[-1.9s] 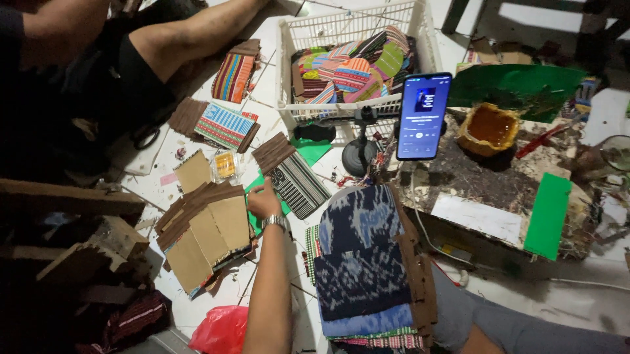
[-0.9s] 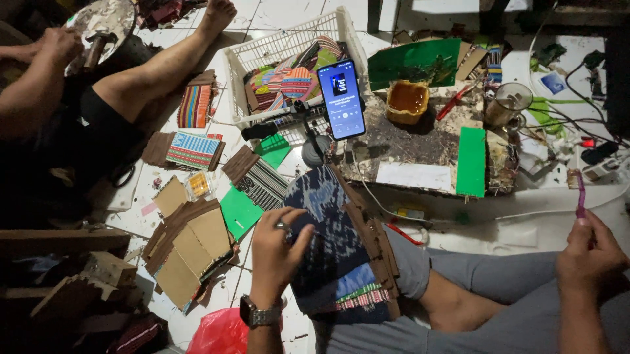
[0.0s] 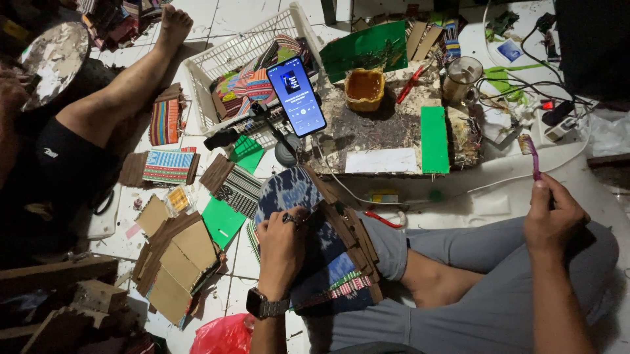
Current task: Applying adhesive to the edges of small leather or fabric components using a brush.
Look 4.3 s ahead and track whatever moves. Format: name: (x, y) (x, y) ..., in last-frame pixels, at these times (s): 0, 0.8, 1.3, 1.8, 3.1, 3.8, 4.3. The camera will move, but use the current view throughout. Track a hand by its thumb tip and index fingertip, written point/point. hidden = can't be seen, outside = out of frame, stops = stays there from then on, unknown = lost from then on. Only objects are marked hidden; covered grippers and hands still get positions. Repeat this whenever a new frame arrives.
purple toothbrush: (534, 160) (529, 160) (526, 161) (524, 157) stops
navy patterned fabric pieces with brown edging: (317, 239) (314, 289) (369, 215) (391, 147) (397, 143) stops
left hand: (298, 232)/(307, 214) (301, 298)/(307, 294) (367, 189)/(384, 176) (402, 126)/(395, 127) (407, 120)/(410, 116) (439, 136)/(444, 118) (441, 140)/(442, 116)
right hand: (541, 183)/(539, 175) (535, 184)/(533, 177) (533, 186)/(535, 175) (533, 179)/(532, 171) (531, 178)/(530, 170) stops

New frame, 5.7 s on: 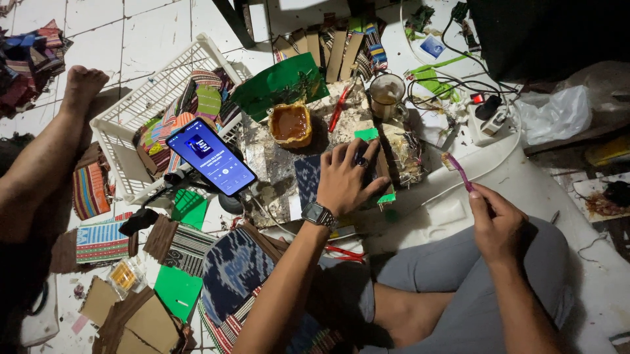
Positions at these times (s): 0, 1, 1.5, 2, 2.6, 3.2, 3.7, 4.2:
purple toothbrush: (462, 174) (310, 118) (313, 106) (346, 115) (419, 148) (412, 149) (417, 159) (412, 150)
left hand: (387, 179)/(376, 139) (363, 176)/(362, 174) (371, 172)/(361, 173) (370, 171)/(369, 156) (370, 173)/(374, 146) (369, 174)/(373, 147) (375, 168)/(373, 146) (376, 168)/(372, 147)
right hand: (475, 195)/(471, 184) (328, 121)/(314, 114) (333, 109)/(327, 108) (361, 124)/(348, 117) (436, 160)/(424, 145) (431, 156)/(418, 146) (443, 167)/(427, 155) (434, 155)/(415, 145)

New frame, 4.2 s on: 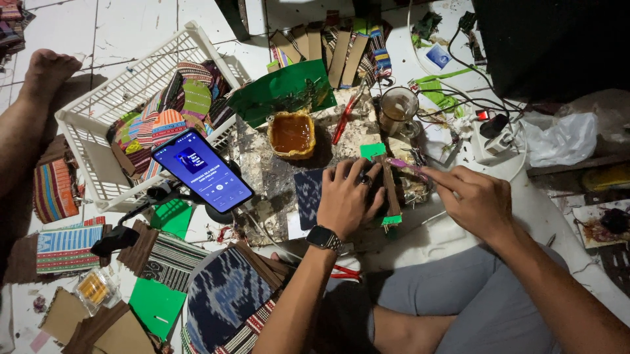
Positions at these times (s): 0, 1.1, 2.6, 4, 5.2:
purple toothbrush: (419, 170) (417, 172) (429, 216) (311, 133) (434, 200)
left hand: (382, 188)/(378, 165) (382, 189)/(379, 167) (383, 191)/(378, 166) (378, 207)/(367, 185) (383, 194)/(369, 179)
right hand: (442, 177)/(423, 166) (437, 179)/(423, 171) (459, 223)/(436, 212) (330, 143)/(318, 138) (452, 208)/(440, 197)

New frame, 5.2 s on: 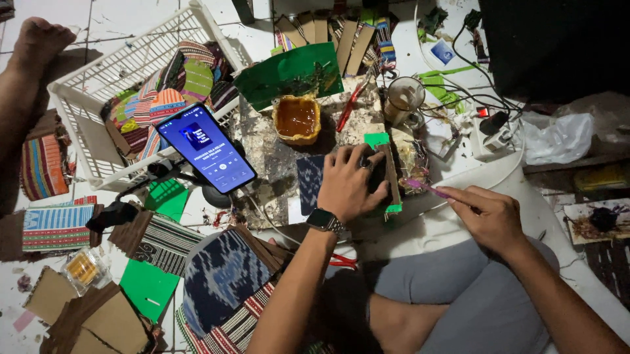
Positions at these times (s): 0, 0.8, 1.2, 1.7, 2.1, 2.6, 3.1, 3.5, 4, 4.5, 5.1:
purple toothbrush: (434, 191) (428, 188) (423, 182) (425, 186) (427, 195) (415, 144) (414, 146) (425, 193) (424, 175) (423, 180) (426, 210)
left hand: (385, 183)/(371, 167) (386, 183)/(371, 168) (386, 183)/(368, 173) (386, 183)/(375, 163) (386, 184)/(374, 162) (381, 184)/(379, 157) (382, 185)/(379, 157) (386, 183)/(365, 176) (387, 183)/(368, 172) (386, 182)/(366, 173) (385, 184)/(380, 156)
right hand: (452, 199)/(441, 187) (449, 194)/(434, 185) (446, 187)/(432, 177) (448, 192)/(432, 183) (451, 199)/(435, 190) (437, 152)/(423, 147) (434, 155)/(419, 148) (450, 198)/(433, 189) (447, 182)/(431, 171) (447, 192)/(430, 179) (451, 219)/(434, 207)

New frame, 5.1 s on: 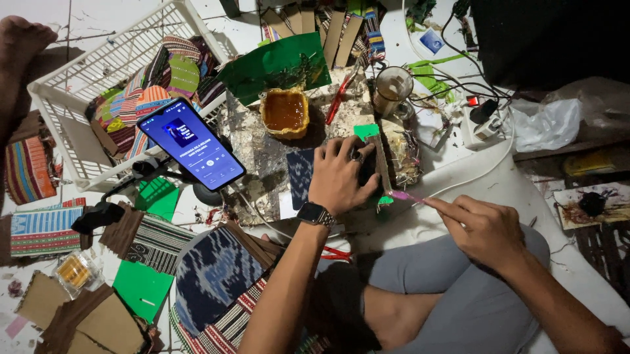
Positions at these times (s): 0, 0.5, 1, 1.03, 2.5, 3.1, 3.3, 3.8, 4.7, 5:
purple toothbrush: (418, 200) (424, 205) (424, 203) (425, 201) (395, 137) (306, 107) (315, 109) (380, 113) (422, 201) (420, 196)
left hand: (377, 175)/(372, 147) (377, 175)/(362, 158) (377, 175)/(367, 154) (377, 175)/(365, 157) (376, 174)/(364, 155) (368, 186)/(357, 162) (374, 178)/(359, 159) (373, 176)/(368, 147) (379, 175)/(366, 154) (379, 176)/(361, 160)
right hand: (443, 208)/(427, 197) (468, 214)/(431, 207) (470, 213)/(434, 205) (465, 209)/(433, 202) (414, 153)/(405, 137) (325, 123)/(311, 110) (341, 119)/(331, 114) (404, 130)/(404, 101) (450, 201)/(431, 197) (444, 198)/(428, 193)

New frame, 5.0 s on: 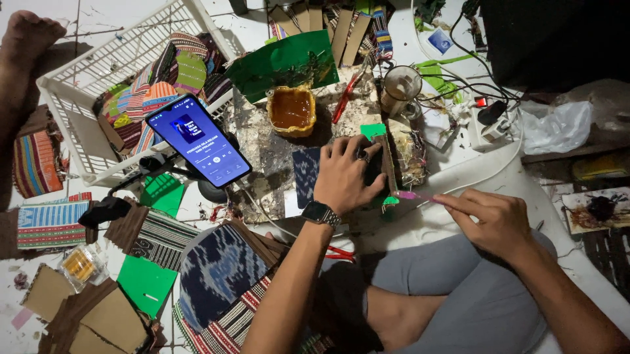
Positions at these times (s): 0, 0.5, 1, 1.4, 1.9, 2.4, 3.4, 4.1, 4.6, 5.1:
purple toothbrush: (425, 198) (425, 199) (420, 165) (414, 137) (413, 141) (419, 159) (417, 152) (413, 139) (421, 174) (425, 200)
left hand: (384, 177)/(366, 161) (383, 176)/(369, 157) (383, 177)/(378, 146) (383, 175)/(361, 170) (384, 175)/(363, 166) (384, 175)/(361, 170) (383, 174)/(374, 150) stops
right hand: (450, 201)/(433, 195) (451, 202)/(436, 196) (443, 171)/(429, 161) (440, 145)/(422, 136) (438, 148)/(422, 138) (443, 162)/(429, 154) (441, 159)/(425, 148) (432, 150)/(421, 142) (445, 178)/(429, 169) (450, 206)/(434, 195)

